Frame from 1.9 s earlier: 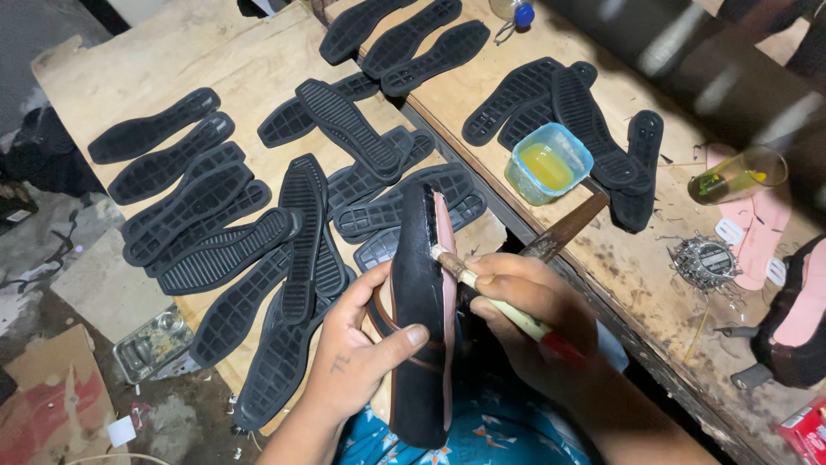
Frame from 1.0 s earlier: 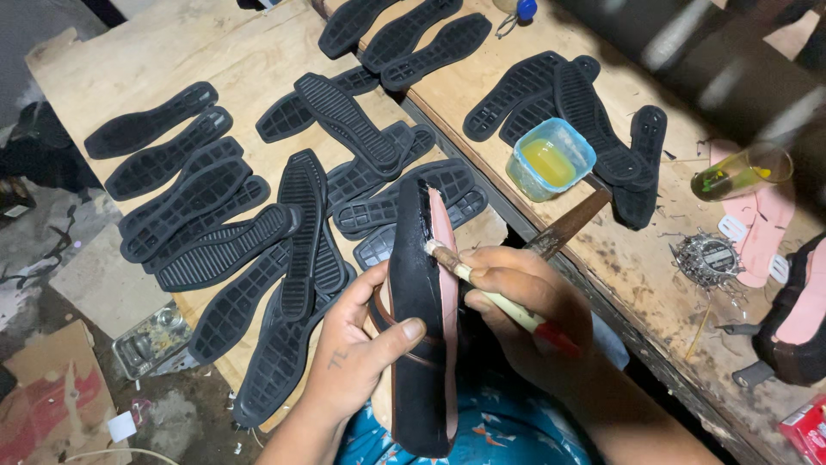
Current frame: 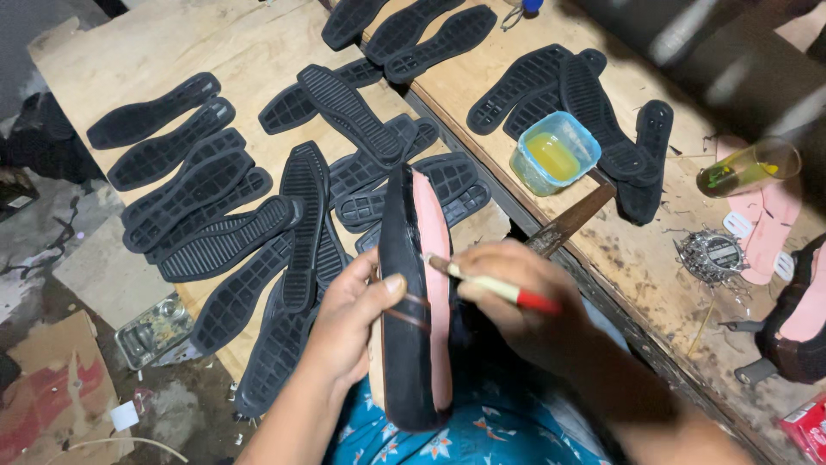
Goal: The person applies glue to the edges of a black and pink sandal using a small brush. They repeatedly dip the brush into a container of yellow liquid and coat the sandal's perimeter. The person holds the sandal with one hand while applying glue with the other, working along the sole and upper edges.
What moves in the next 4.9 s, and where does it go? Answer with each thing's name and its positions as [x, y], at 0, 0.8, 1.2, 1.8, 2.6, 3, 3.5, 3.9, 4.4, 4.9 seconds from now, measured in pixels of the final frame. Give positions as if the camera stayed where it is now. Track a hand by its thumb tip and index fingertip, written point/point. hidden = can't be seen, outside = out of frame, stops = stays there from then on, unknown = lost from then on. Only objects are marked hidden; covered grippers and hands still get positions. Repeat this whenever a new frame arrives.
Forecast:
black and pink sandal with brown strap: [414, 297] [402, 325] [416, 356] [399, 350] [406, 368] [409, 371] [408, 373] [420, 383] stops
small brush with cream and red handle: [493, 284] [521, 236] [571, 223] [574, 152] [555, 195] [498, 298] [547, 295] [546, 314] [536, 355] [532, 370]
left hand: [402, 275]/[413, 242] [361, 302]/[420, 311] [371, 324]/[448, 334] [358, 339]/[416, 339] [378, 365]/[401, 309] [389, 372]/[401, 303] [406, 372]/[408, 294] [417, 389]/[415, 308] [412, 386]/[416, 307] [410, 378]/[416, 307]
right hand: [463, 281]/[465, 260] [523, 237]/[505, 236] [558, 230]/[533, 229] [555, 163]/[575, 151] [537, 204]/[525, 203] [470, 312]/[460, 294] [514, 307]/[504, 279] [512, 321]/[509, 294] [495, 350]/[498, 324] [492, 363]/[495, 337]

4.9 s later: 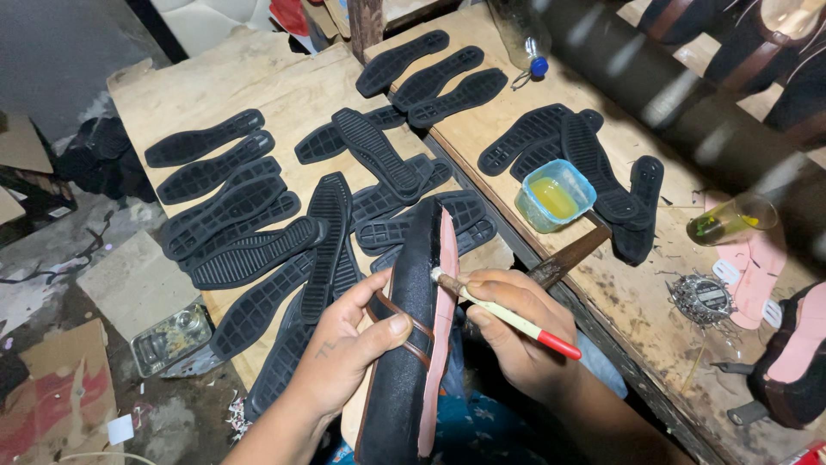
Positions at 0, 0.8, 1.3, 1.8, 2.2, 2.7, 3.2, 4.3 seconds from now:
black and pink sandal with brown strap: [408, 332] [406, 331] [406, 330] [406, 333] [407, 322] [406, 319] [412, 316] [398, 318]
small brush with cream and red handle: [506, 315] [501, 334] [504, 360] [513, 329] [508, 347] [515, 350] [514, 356] [594, 182]
left hand: [405, 319]/[414, 274] [404, 314]/[409, 267] [400, 312]/[403, 266] [407, 330]/[401, 271] [402, 320]/[393, 264] [403, 320]/[391, 262] [411, 315]/[398, 260] [390, 311]/[388, 277]
right hand: [474, 311]/[477, 287] [468, 332]/[471, 306] [471, 361]/[472, 331] [480, 325]/[485, 301] [476, 346]/[476, 321] [480, 350]/[479, 327] [478, 353]/[480, 330] [584, 190]/[595, 185]

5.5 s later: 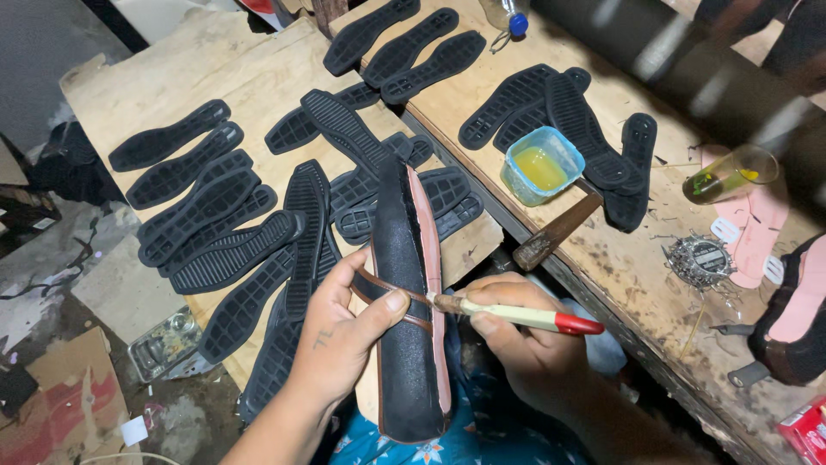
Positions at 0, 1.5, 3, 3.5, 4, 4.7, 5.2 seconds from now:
black and pink sandal with brown strap: [407, 300] [399, 290] [383, 302] [371, 269] [417, 253] [425, 256] [413, 251]
small brush with cream and red handle: [516, 314] [499, 366] [557, 153] [599, 169] [580, 218] [524, 308] [512, 346]
left hand: [401, 296]/[392, 250] [388, 280]/[388, 245] [328, 310]/[376, 281] [318, 313]/[386, 277] [398, 278]/[398, 226] [408, 288]/[398, 234] [404, 293]/[385, 231]
right hand: [483, 320]/[477, 300] [463, 364]/[465, 336] [544, 165]/[559, 157] [585, 168]/[578, 168] [569, 217]/[550, 218] [492, 308]/[490, 286] [475, 342]/[472, 318]

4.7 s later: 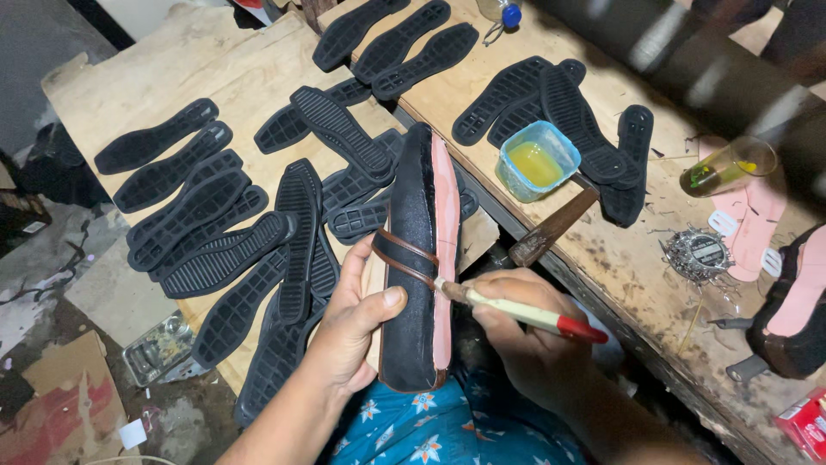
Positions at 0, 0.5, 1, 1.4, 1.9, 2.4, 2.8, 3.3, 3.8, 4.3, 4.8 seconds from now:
black and pink sandal with brown strap: [418, 258] [406, 253] [408, 255] [407, 254] [400, 253] [403, 254] [399, 254] [397, 256] stops
small brush with cream and red handle: [521, 311] [509, 351] [494, 351] [500, 351] [503, 384] [502, 340] [498, 359] [499, 352] [501, 358] stops
left hand: [400, 293]/[390, 236] [397, 298]/[377, 232] [398, 297]/[380, 233] [395, 293]/[378, 233] [388, 283]/[375, 234] [392, 283]/[378, 237] [385, 276]/[372, 239] [383, 275]/[376, 242] [381, 269]/[376, 243] [379, 267]/[378, 245] [378, 265]/[389, 247]
right hand: [488, 312]/[486, 289] [471, 348]/[468, 323] [457, 342]/[465, 318] [463, 348]/[464, 320] [469, 374]/[463, 347] [467, 345]/[468, 317] [463, 361]/[461, 334] [471, 354]/[463, 328] [471, 357]/[464, 333] [471, 360]/[461, 333] [476, 362]/[461, 343]

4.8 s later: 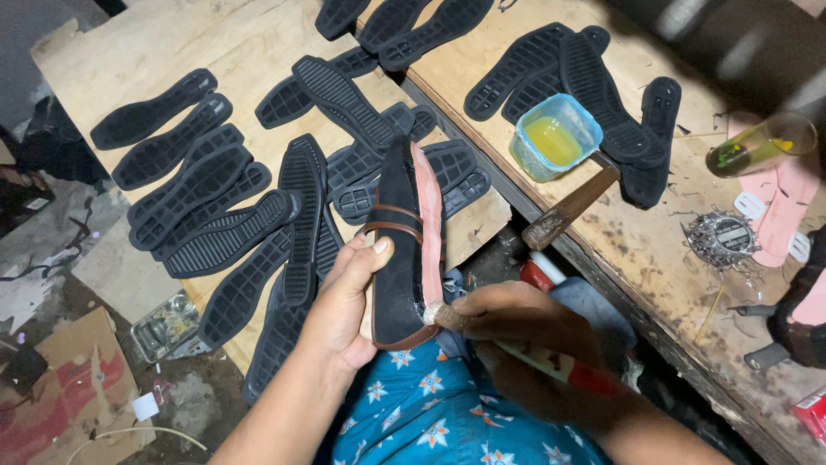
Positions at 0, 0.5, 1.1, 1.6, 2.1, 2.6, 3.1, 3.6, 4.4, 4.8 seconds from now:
black and pink sandal with brown strap: [405, 240] [406, 242] [410, 245] [396, 225] [425, 182] [426, 222] [414, 223] stops
small brush with cream and red handle: [519, 349] [522, 345] [529, 340] [540, 243] [496, 103] [571, 108] [590, 102] [599, 186] [560, 216] [559, 230]
left hand: [387, 244]/[398, 226] [388, 242]/[404, 226] [386, 245]/[405, 226] [397, 285]/[410, 217] [378, 185]/[405, 160] [376, 202]/[393, 181] [366, 209]/[387, 179] [380, 221]/[391, 196] stops
right hand: [490, 348]/[476, 328] [490, 345]/[475, 322] [496, 337]/[485, 315] [497, 250]/[488, 229] [465, 120]/[457, 119] [548, 126]/[550, 122] [577, 117]/[592, 110] [579, 192]/[561, 178] [522, 221]/[523, 197] [513, 233]/[517, 204]

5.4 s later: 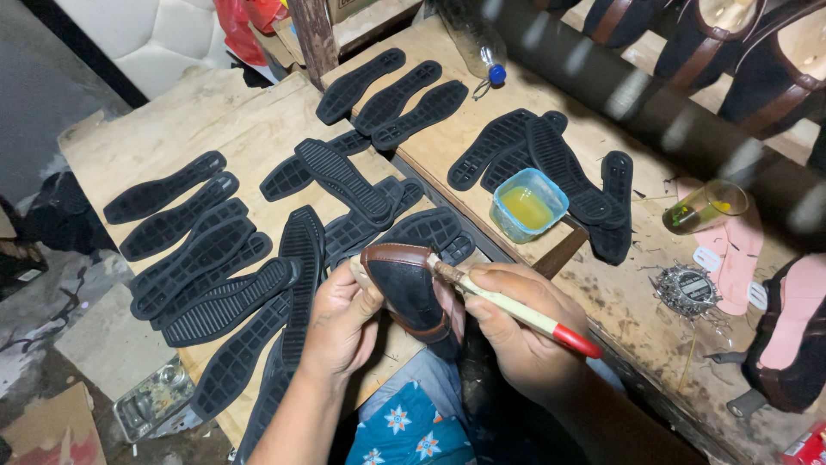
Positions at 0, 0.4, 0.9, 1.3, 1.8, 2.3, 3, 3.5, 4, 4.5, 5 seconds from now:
black and pink sandal with brown strap: [413, 297] [416, 301] [416, 299] [416, 307] [417, 318] [412, 326] [410, 315] [409, 323] stops
small brush with cream and red handle: [514, 307] [520, 300] [510, 304] [502, 307] [493, 305] [480, 304] [508, 281] [492, 290] [494, 288] [486, 290] [478, 302]
left hand: [379, 289]/[389, 258] [381, 289]/[395, 256] [382, 285]/[395, 254] [379, 283]/[396, 263] [378, 278]/[398, 264] [373, 273]/[395, 264] [378, 274]/[393, 264] [375, 269]/[391, 265] [377, 270]/[395, 266] [373, 267]/[391, 265] [370, 264]/[390, 262]
right hand: [474, 305]/[481, 277] [482, 297]/[490, 270] [474, 297]/[481, 273] [468, 303]/[475, 273] [462, 301]/[471, 273] [456, 302]/[460, 275] [473, 277]/[484, 252] [461, 287]/[470, 258] [465, 283]/[472, 262] [458, 288]/[462, 264] [454, 300]/[454, 275]

